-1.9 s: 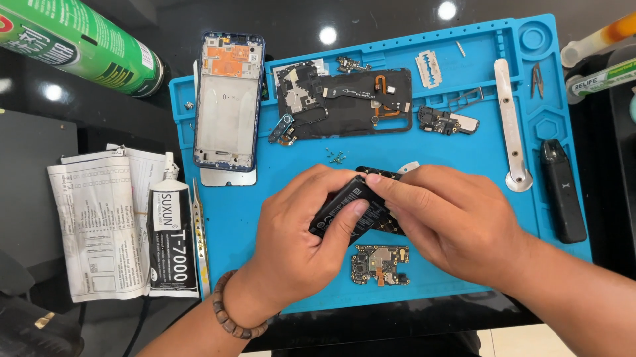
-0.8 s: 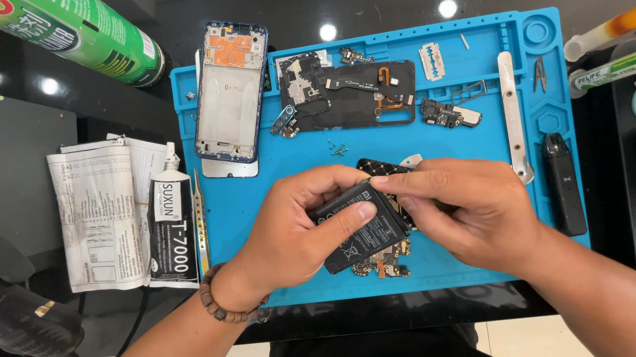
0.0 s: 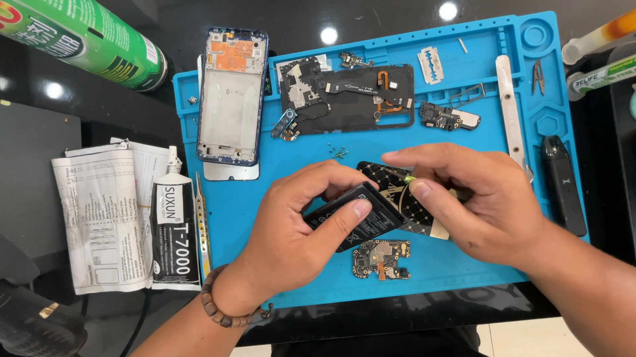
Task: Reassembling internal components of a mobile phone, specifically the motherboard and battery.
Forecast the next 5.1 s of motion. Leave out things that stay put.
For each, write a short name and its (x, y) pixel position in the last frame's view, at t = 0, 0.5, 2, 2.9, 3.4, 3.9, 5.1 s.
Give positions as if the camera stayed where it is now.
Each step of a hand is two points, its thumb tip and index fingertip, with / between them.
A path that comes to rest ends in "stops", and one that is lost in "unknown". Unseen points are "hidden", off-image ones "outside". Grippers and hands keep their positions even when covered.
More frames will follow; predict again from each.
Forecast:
black phone battery: (354, 218) (346, 213) (375, 210) (389, 234) (401, 223) (400, 222) (387, 221)
green-handled screwdriver: (410, 180) hidden (475, 161) hidden hidden hidden hidden
left hand: (365, 201)/(371, 196) (346, 191)/(348, 201) (362, 203)/(365, 187) (369, 204)/(367, 205) (372, 216)/(377, 190) (364, 217)/(374, 185) (353, 220)/(350, 192)
right hand: (422, 181)/(394, 157) (440, 152)/(425, 149) (397, 205)/(404, 202) (390, 223)/(398, 215) (404, 203)/(407, 203) (392, 212)/(400, 200) (378, 219)/(387, 203)

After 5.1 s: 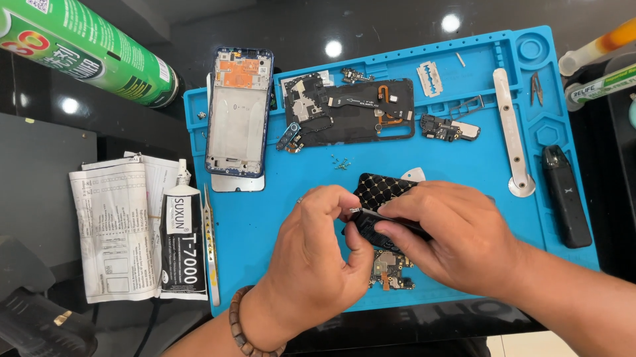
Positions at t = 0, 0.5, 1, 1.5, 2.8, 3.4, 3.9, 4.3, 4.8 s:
black phone battery: (388, 230) (395, 227) (401, 223) (399, 223) (397, 225) (403, 218) (396, 219) (395, 221) (400, 218)
left hand: (355, 229)/(351, 202) (344, 226)/(346, 175) (367, 215)/(363, 215) (361, 209)/(364, 215) (357, 206)/(360, 220) (363, 211)/(362, 220) (358, 206)/(356, 218) (356, 206)/(351, 222) (344, 203)/(361, 195)
right hand: (379, 228)/(387, 213) (394, 215)/(400, 200) (400, 210)/(408, 195) (399, 210)/(407, 195) (406, 210)/(408, 189) (412, 199)/(415, 181) (399, 218)/(408, 211) (400, 220)/(407, 212) (408, 209)/(411, 213)

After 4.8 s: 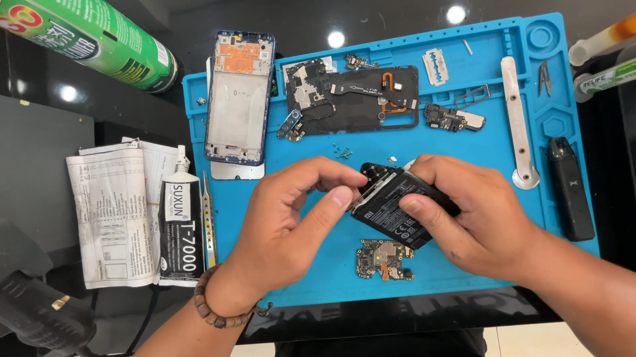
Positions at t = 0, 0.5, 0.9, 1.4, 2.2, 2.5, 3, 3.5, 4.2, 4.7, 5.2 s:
black phone battery: (402, 208) (403, 209) (399, 216) (399, 218) (394, 222) (395, 219) (394, 220) (383, 206) (386, 220) (393, 219) (394, 224)
left hand: (346, 191)/(364, 184) (358, 195)/(358, 208) (365, 197)/(367, 196) (369, 202)/(365, 199) (362, 201)/(361, 214) (361, 197)/(363, 209) (362, 199)/(357, 218) (370, 203)/(367, 198) (386, 214)/(376, 201) (375, 213)/(381, 196) (375, 212)/(379, 205)
right hand: (411, 199)/(413, 203) (408, 199)/(411, 201) (399, 213)/(406, 207) (394, 218)/(404, 204) (389, 223)/(400, 209) (394, 217)/(403, 206) (392, 218)/(397, 205) (401, 200)/(404, 200) (412, 201)/(413, 183) (404, 206)/(401, 198) (406, 200)/(403, 205)

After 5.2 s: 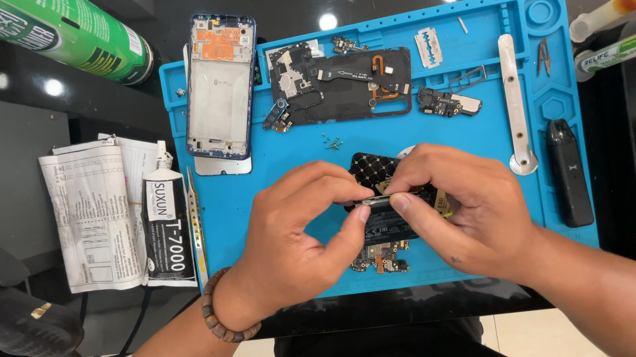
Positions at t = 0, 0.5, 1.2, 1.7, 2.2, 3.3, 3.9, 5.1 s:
black phone battery: (386, 218) (391, 221) (386, 221) (381, 215) (374, 204) (350, 175) (374, 183) (375, 183)
left hand: (365, 206)/(369, 199) (368, 210)/(366, 203) (359, 202)/(357, 211) (362, 203)/(371, 192) (357, 194)/(359, 181) (325, 176)/(324, 150) (356, 198)/(354, 177) (377, 212)/(363, 187)
right hand: (398, 192)/(394, 197) (393, 195)/(397, 204) (395, 200)/(386, 199) (402, 188)/(391, 186) (400, 189)/(408, 173) (417, 187)/(404, 183) (403, 181)/(385, 177) (390, 194)/(379, 180)

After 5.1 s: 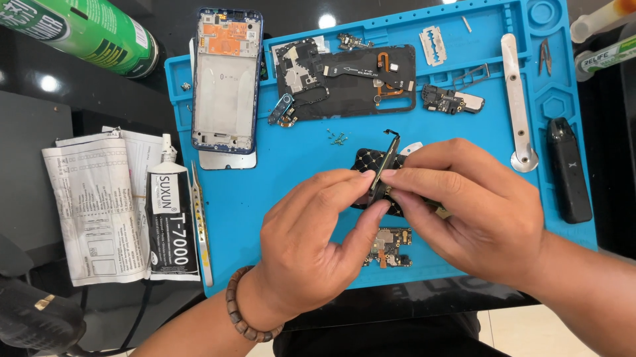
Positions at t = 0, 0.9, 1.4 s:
left hand: (384, 204)/(371, 179) (355, 187)/(363, 198) (353, 186)/(359, 192)

